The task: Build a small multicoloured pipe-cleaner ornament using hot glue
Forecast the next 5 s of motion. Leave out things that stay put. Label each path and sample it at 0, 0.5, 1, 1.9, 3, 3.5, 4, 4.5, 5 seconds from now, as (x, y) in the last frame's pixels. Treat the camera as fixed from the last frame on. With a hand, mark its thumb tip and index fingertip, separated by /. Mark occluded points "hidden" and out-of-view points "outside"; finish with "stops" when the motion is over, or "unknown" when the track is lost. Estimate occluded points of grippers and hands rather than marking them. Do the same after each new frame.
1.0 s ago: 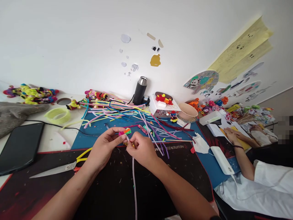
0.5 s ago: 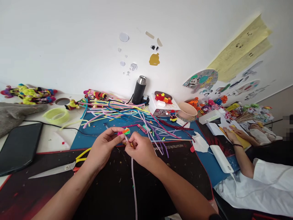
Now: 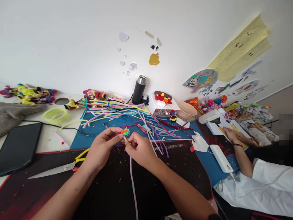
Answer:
small multicoloured pipe-cleaner ornament: (124, 133) (124, 133) (124, 133) (124, 135) (126, 140) stops
long pale lilac pipe cleaner: (131, 177) (129, 176) (145, 171) (145, 170) (148, 169) (148, 169) (147, 167) stops
left hand: (126, 134)/(122, 130) (125, 135)/(122, 131) (122, 134)/(120, 130) (122, 135)/(121, 131) (125, 139)/(125, 134) (124, 140)/(126, 134) (125, 141)/(126, 133) (125, 143)/(127, 133) (126, 144)/(127, 134)

